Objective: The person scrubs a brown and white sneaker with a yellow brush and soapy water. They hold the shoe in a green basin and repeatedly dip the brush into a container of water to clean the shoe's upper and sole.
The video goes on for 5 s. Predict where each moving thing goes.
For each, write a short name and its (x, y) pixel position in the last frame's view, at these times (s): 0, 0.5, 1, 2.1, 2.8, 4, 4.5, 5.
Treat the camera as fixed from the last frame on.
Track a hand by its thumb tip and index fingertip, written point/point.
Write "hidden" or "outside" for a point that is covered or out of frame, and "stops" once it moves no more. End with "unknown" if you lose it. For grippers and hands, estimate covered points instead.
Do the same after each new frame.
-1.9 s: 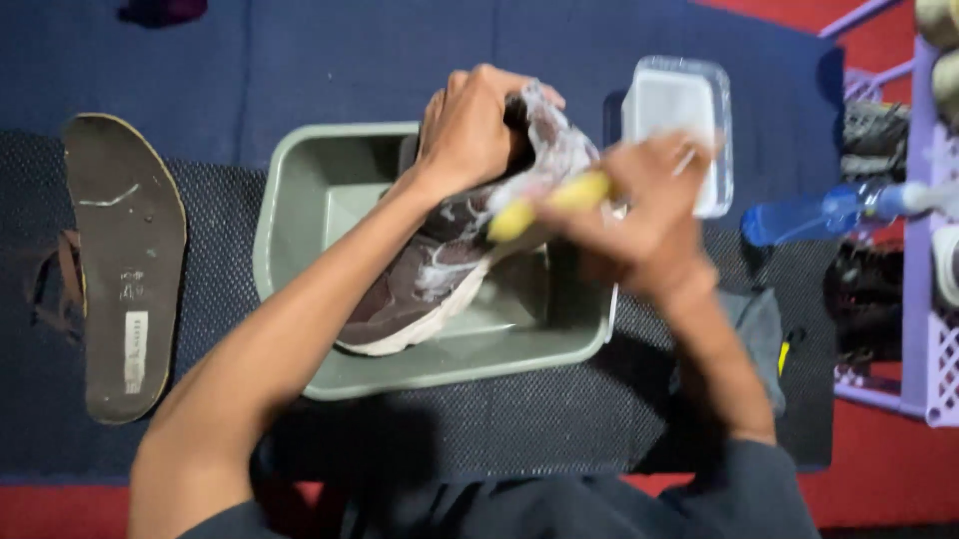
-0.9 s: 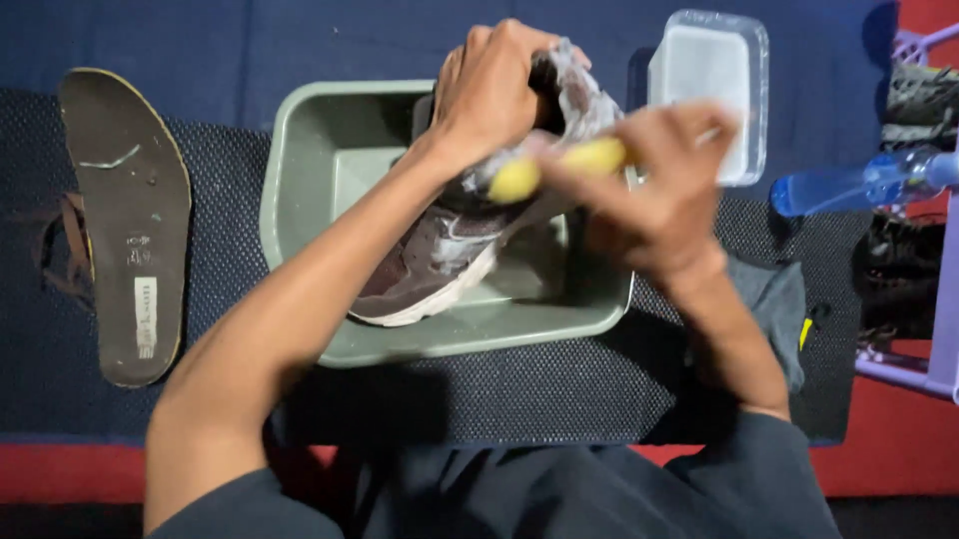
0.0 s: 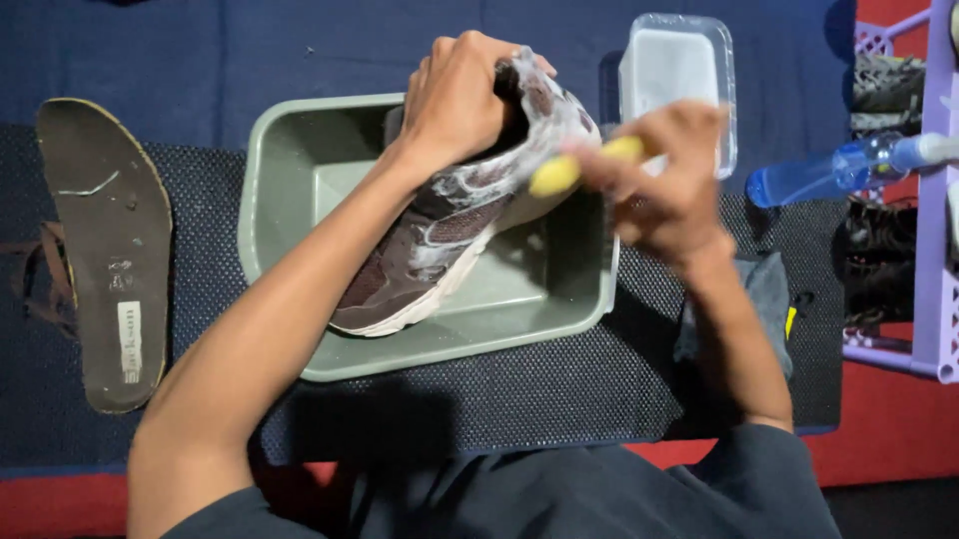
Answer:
brown and white sneaker: (468, 202) (465, 199) (468, 199) (469, 196) (469, 197) (495, 172) (507, 161) (517, 154)
yellow brush: (602, 159) (720, 160) (716, 164) (710, 168) (717, 166) (720, 170) (733, 167) (729, 173)
left hand: (501, 85)/(549, 72) (526, 80)/(545, 71) (529, 80)/(546, 73) (512, 75)/(545, 69) (510, 81)/(547, 68) (493, 50)/(485, 43) (469, 49)/(445, 50) (467, 89)/outside
right hand: (588, 188)/(576, 149) (726, 176)/(723, 145) (722, 178)/(717, 148) (714, 189)/(715, 148) (717, 185)/(724, 149) (727, 184)/(730, 147) (731, 182)/(735, 145) (728, 189)/(732, 157)

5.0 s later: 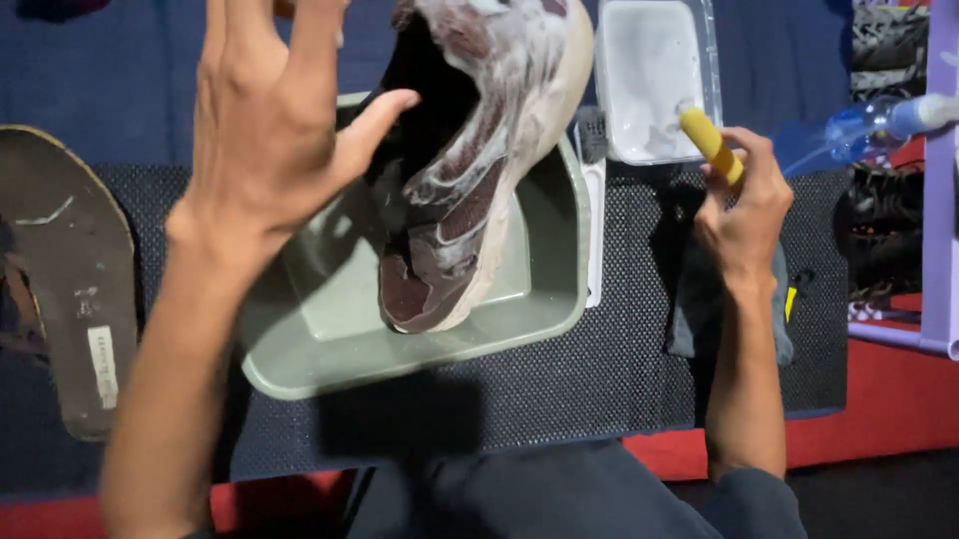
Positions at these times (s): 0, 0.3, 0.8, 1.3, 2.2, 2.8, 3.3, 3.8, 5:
brown and white sneaker: (474, 150) (474, 150) (474, 150) (484, 158) (453, 148) (466, 152) (465, 150) (463, 149) (464, 174)
yellow brush: (716, 148) (713, 145) (700, 146) (691, 149) (709, 147) (697, 149) (707, 147) (711, 138) (693, 191)
left hand: (410, 77)/outside (386, 124)/(405, 74) (404, 160)/(440, 118) (474, 244)/(464, 142) (385, 180)/(394, 144) (426, 181)/(424, 158) (417, 164)/(414, 135) (421, 171)/(420, 138) (417, 157)/(408, 156)
right hand: (716, 165)/(718, 131) (712, 171)/(712, 133) (699, 165)/(702, 126) (693, 167)/(695, 127) (701, 165)/(711, 121) (702, 172)/(708, 123) (714, 172)/(696, 128) (724, 151)/(705, 120) (683, 213)/(713, 180)

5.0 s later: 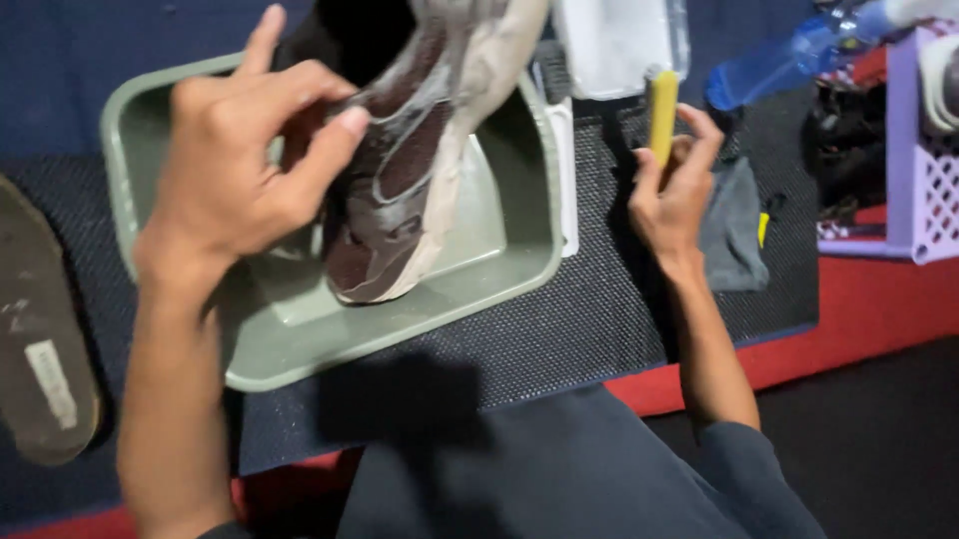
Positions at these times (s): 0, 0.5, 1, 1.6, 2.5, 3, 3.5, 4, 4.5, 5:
yellow brush: (661, 123) (642, 136) (586, 157) (586, 157) (586, 157) (586, 157) (586, 157) (630, 142) (668, 66) (436, 161)
blue spray bottle: (809, 46) (809, 46) (809, 46) (604, 237) (598, 231) (717, 127) (793, 60) stops
left hand: (358, 112)/(349, 113) (348, 114)/(346, 107) (361, 117)/(351, 111) (361, 123)/(356, 133) (359, 120)/(358, 137) (355, 122)/(349, 142) (358, 118)/(356, 122) (357, 119)/(355, 114) (356, 121)/(356, 117) (372, 133)/(356, 170)
right hand: (652, 151)/(679, 112) (619, 156)/(652, 112) (838, 35)/outside (565, 267)/(548, 222) (552, 251)/(510, 189) unknown

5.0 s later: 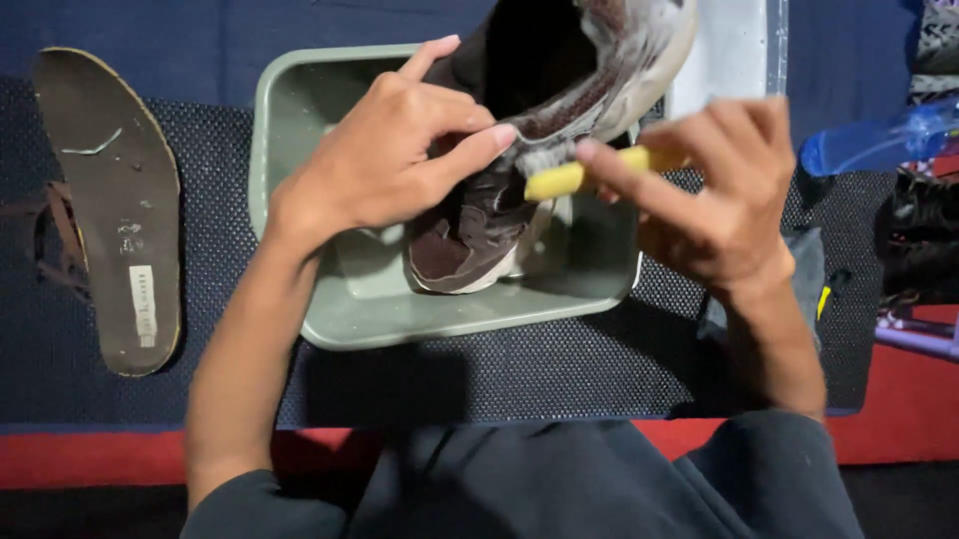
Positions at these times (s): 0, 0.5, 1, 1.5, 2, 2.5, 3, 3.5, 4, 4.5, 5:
brown and white sneaker: (539, 132) (536, 126) (537, 126) (532, 125) (529, 139) (532, 143) (531, 152) (529, 146) (530, 143) (535, 138) (541, 145)
yellow brush: (611, 168) (578, 152) (510, 197) (581, 172) (625, 152) (612, 163) (604, 196) (659, 142) (612, 160) (597, 148) (657, 106)
left hand: (508, 133)/(477, 164) (508, 127)/(470, 167) (500, 119)/(448, 160) (500, 116)/(438, 155) (503, 119)/(447, 156) (507, 119)/(450, 153) (498, 122)/(450, 154) (495, 121)/(444, 152) (490, 113)/(437, 148) (493, 128)/(477, 154) (506, 141)/(495, 158)
right hand: (578, 184)/(579, 167) (565, 118)/(546, 143) (505, 159)/(524, 178) (542, 170)/(560, 187) (576, 155)/(625, 187) (591, 171)/(590, 175) (610, 155)/(679, 181) (609, 137)/(600, 150) (584, 151)/(577, 165) (602, 158)/(557, 134) (647, 144)/(620, 94)

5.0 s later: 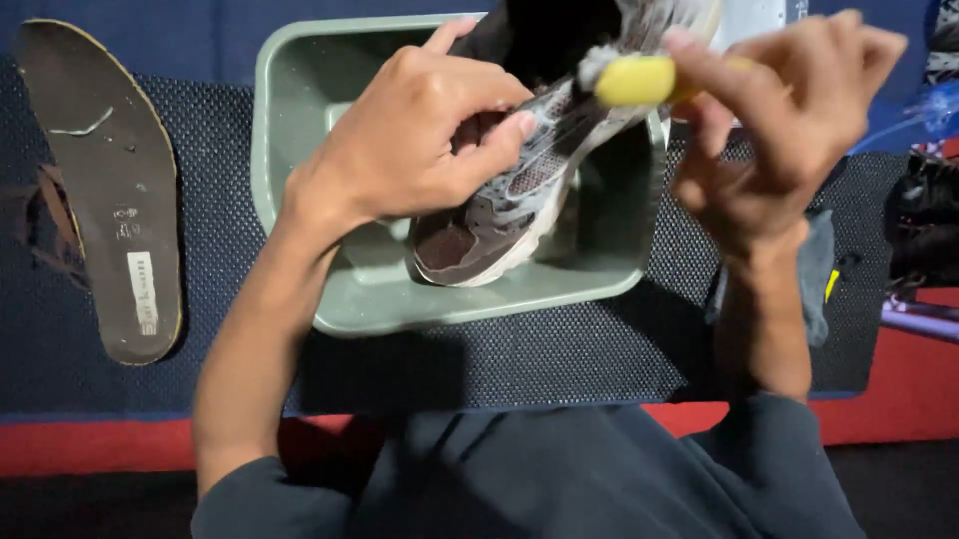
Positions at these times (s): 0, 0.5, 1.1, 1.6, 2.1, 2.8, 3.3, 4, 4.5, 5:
yellow brush: (704, 78) (679, 117) (586, 174) (575, 188) (614, 171) (621, 178) (597, 191) (660, 144) (644, 163) (654, 144)
left hand: (522, 122)/(509, 140) (523, 124)/(515, 136) (524, 105)/(474, 145) (516, 103)/(486, 135) (485, 66)/(443, 97) (509, 84)/(473, 118) (506, 92)/(468, 122) (517, 105)/(475, 128) (516, 106)/(502, 102) (506, 104)/(501, 108)
right hand: (672, 124)/(642, 72) (683, 145)/(660, 89) (545, 166)/(524, 171) (530, 194)/(506, 203) (562, 194)/(549, 182) (564, 184)/(563, 184) (580, 163)/(560, 179) (612, 153)/(590, 135) (633, 123)/(653, 124) (655, 134)/(616, 124)

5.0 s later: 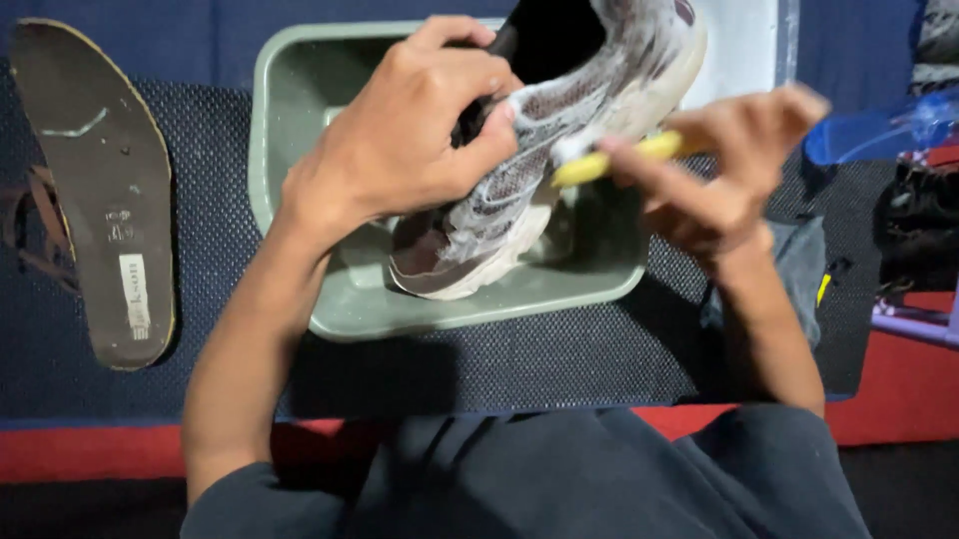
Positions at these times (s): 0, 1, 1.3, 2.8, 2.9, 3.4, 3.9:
brown and white sneaker: (542, 135) (527, 169) (524, 160) (550, 124) (555, 121) (555, 122) (539, 121)
yellow brush: (650, 150) (706, 109) (714, 98) (606, 197) (637, 179) (645, 189) (596, 180)
left hand: (505, 109)/(499, 112) (532, 137)/(494, 148) (536, 151)/(513, 161) (539, 103)/(529, 77) stops
right hand: (651, 140)/(612, 130) (695, 109)/(688, 86) (705, 102)/(697, 77) (583, 194)/(566, 200) (607, 177)/(586, 181) (610, 163)/(598, 175) (577, 152)/(586, 168)

